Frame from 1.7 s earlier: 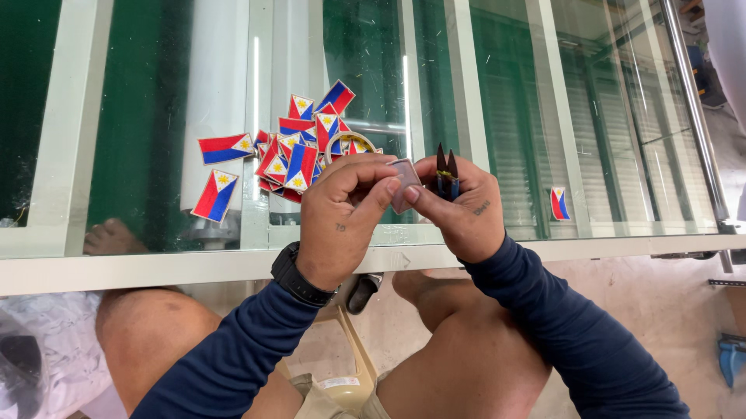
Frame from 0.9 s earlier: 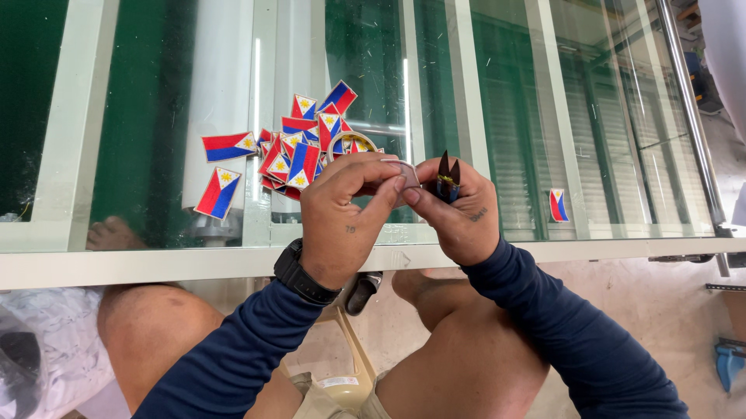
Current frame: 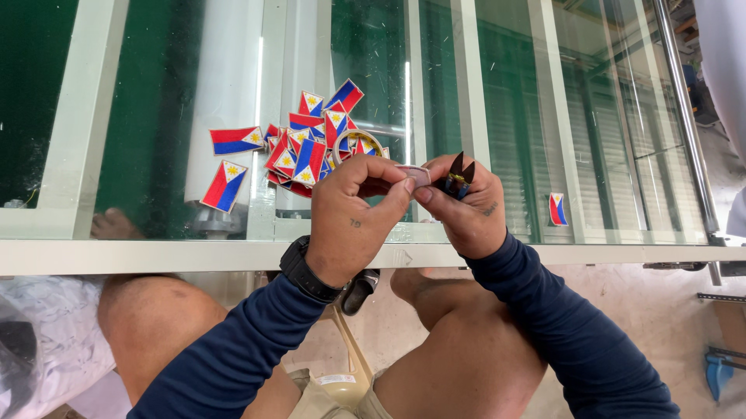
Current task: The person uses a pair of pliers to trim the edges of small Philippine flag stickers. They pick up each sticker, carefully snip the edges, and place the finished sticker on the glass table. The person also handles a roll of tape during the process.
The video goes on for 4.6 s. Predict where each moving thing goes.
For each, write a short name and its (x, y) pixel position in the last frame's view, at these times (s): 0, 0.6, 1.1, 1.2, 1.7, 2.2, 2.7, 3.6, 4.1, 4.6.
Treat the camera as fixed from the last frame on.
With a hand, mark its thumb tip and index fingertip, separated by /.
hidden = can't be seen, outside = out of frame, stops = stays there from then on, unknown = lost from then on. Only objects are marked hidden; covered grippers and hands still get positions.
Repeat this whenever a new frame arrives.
black and blue thread snips: (457, 179) (455, 179) (452, 168) (450, 169) (436, 174) (431, 175) (397, 162) (470, 162) (451, 143) (418, 172)
Philippine flag patch: (414, 177) (413, 177) (408, 183) (407, 185) (407, 192) (394, 192) (320, 137) hidden hidden hidden
roll of tape: (358, 150) (358, 150) (358, 150) (358, 150) (358, 150) (358, 150) (361, 157) (425, 160) (380, 155) (376, 157)
left hand: (407, 183)/(402, 178) (407, 186)/(401, 180) (400, 186)/(390, 139) (400, 187)/(389, 138) (398, 193)/(388, 148) (384, 174)/(377, 141) (301, 119)/(304, 110) (348, 156)/(359, 162) (376, 175)/(369, 157) (381, 176)/(374, 161)
right hand: (419, 193)/(426, 179) (416, 192)/(422, 180) (420, 188)/(420, 171) (420, 189)/(419, 171) (417, 180)/(412, 183) (406, 185)/(400, 184) (381, 170)/(376, 151) (463, 167)/(450, 173) (451, 152)/(434, 142) (407, 182)/(412, 161)

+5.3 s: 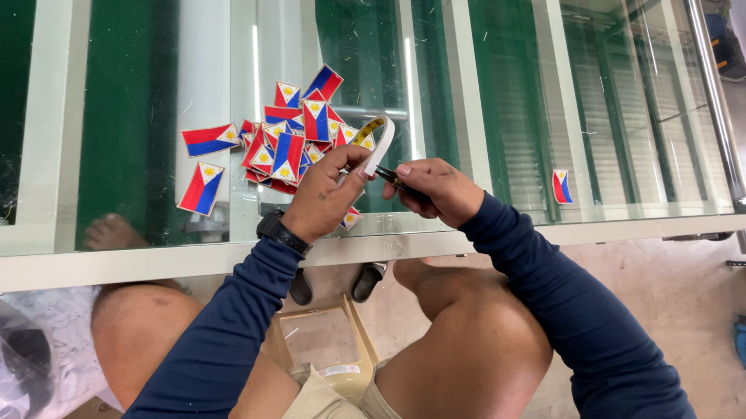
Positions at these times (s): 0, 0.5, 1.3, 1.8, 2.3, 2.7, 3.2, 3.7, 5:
black and blue thread snips: (400, 184) (399, 178) (390, 169) (388, 167) (388, 167) (388, 166) (385, 165) (384, 168) (377, 168)
left hand: (367, 172)/(372, 156) (377, 176)/(375, 150) (380, 177)/(375, 148) (382, 175)/(376, 146) (380, 175)/(375, 145) (381, 175)/(374, 145) (377, 170)/(363, 161) (370, 167)/(365, 159) (367, 165)/(366, 166)

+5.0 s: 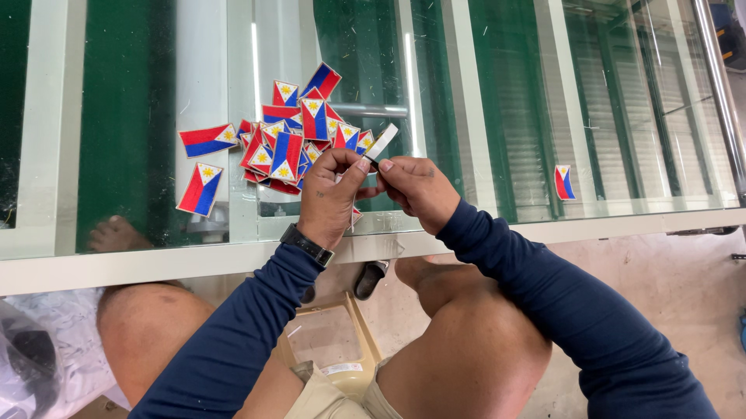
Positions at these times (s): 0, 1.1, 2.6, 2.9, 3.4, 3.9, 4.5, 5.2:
black and blue thread snips: (374, 164) (431, 156) (436, 163) (434, 167) (431, 169) (427, 171) (426, 170) (434, 155)
Philippine flag patch: hidden hidden (375, 162) (378, 166) (379, 167) (379, 169) (380, 170) (384, 175)
roll of tape: (374, 149) (424, 192) stops
left hand: (364, 162)/(363, 162) (375, 171)/(375, 174) (363, 162)/(362, 144) (368, 165)/(367, 151) (368, 166)/(367, 152) (369, 168)/(367, 155) (370, 167)/(367, 155) (371, 173)/(372, 160)
right hand: (385, 161)/(384, 190) (415, 163)/(407, 157) (406, 168)/(408, 165) (402, 172)/(409, 166) (407, 169)/(414, 161) (413, 176)/(415, 165) (418, 177)/(415, 164) (411, 174)/(407, 154)

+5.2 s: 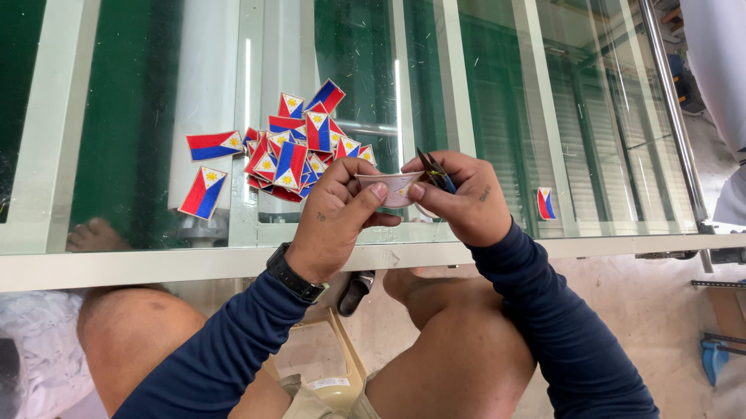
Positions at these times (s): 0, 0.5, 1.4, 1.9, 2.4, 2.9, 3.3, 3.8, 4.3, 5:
black and blue thread snips: (436, 172) (435, 162) (436, 155) (434, 154) (440, 152) (446, 146) (433, 149) (425, 152) (496, 145) (615, 198)
Philippine flag patch: (388, 189) (383, 177) (392, 173) (390, 171) (392, 171) (389, 168) (394, 165) (395, 174) (452, 160) (585, 182)
left hand: (377, 185)/(378, 174) (372, 178)/(368, 167) (381, 180)/(379, 174) (377, 177)/(373, 171) (380, 179)/(377, 170) (372, 172)/(370, 164) (382, 169)/(378, 165) (382, 174)/(380, 171) (328, 147)/(354, 156) (349, 176)/(354, 170)
right hand: (414, 189)/(410, 171) (420, 179)/(409, 168) (410, 172)/(410, 169) (416, 166)/(408, 166) (405, 171)/(410, 162) (429, 159)/(410, 152) (407, 167)/(405, 163) (418, 163)/(403, 167) (478, 149)/(471, 152) (594, 180)/(599, 181)

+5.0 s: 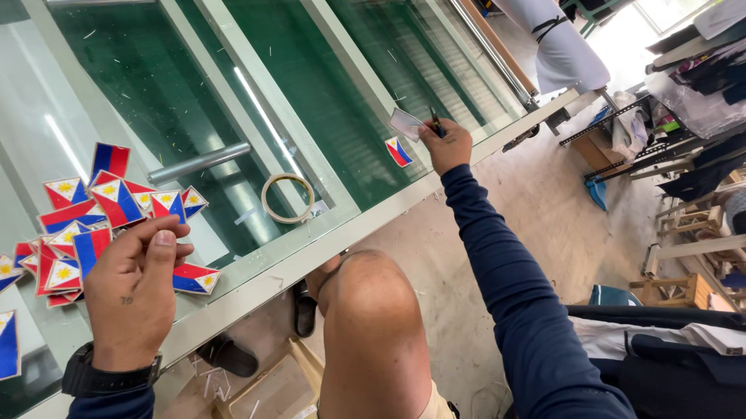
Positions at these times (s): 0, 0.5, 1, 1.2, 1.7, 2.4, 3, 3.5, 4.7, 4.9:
black and blue thread snips: (437, 125) (412, 173) (347, 105) (259, 163) (222, 201) (158, 185) (223, 257) (201, 215) (176, 234) (173, 248)
Philippine flag patch: (407, 123) (396, 151) (389, 152) stops
Philippine flag patch: (194, 278) (194, 278) (194, 278) (188, 280) (134, 244) outside (5, 295) (140, 300) (52, 306) (62, 306)
left hand: (166, 234)/(175, 223) (181, 236)/(189, 227) (33, 240)/(25, 251) (193, 282)/(180, 275) (111, 238)/(133, 227) outside/(17, 244) (34, 300)/(6, 286) (75, 302)/(113, 273) (90, 296)/(101, 278) (99, 300)/(108, 286)
right hand: (414, 118)/(420, 116) (394, 160)/(396, 151) (350, 102)/(331, 120) (236, 175)/(243, 166) (208, 234)/(201, 219) (143, 214)/(105, 199) (210, 291)/(219, 282) (168, 256)/(177, 254) (167, 258)/(126, 223) (173, 264)/(139, 231)

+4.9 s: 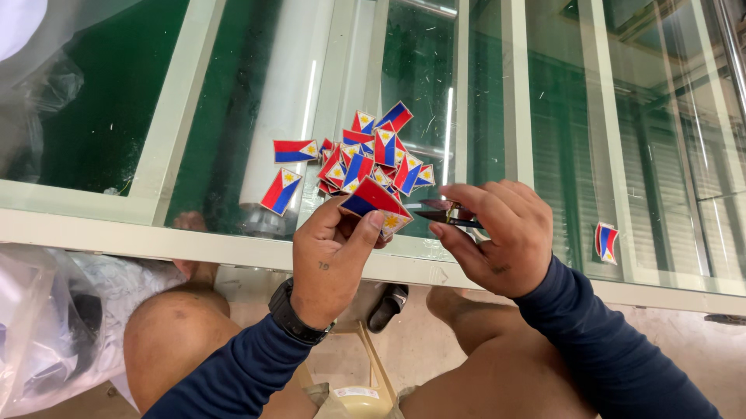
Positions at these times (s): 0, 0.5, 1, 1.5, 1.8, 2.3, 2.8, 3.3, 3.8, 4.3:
black and blue thread snips: (449, 213) (437, 219) (435, 220) (443, 226) (433, 230) (428, 231) (452, 214) (450, 213) (440, 219) (443, 212)
Philippine flag patch: (377, 206) (385, 219) (388, 220) (382, 202) (381, 203) (384, 207) (381, 196) (378, 200) (382, 195) (389, 184)
left hand: (377, 215)/(380, 209) (385, 226)/(387, 215) (389, 229)/(391, 218) (376, 213)/(381, 220) (377, 214)/(383, 223) (378, 216)/(388, 216) (373, 204)/(383, 210) (368, 209)/(380, 210) (373, 206)/(386, 197) (386, 204)/(395, 194)
right hand: (434, 223)/(443, 189) (431, 234)/(437, 202) (431, 230)/(438, 205) (432, 243)/(436, 205) (427, 245)/(430, 211) (428, 244)/(426, 217) (438, 222)/(442, 201) (436, 228)/(441, 194) (431, 231)/(440, 196) (431, 219)/(446, 190)

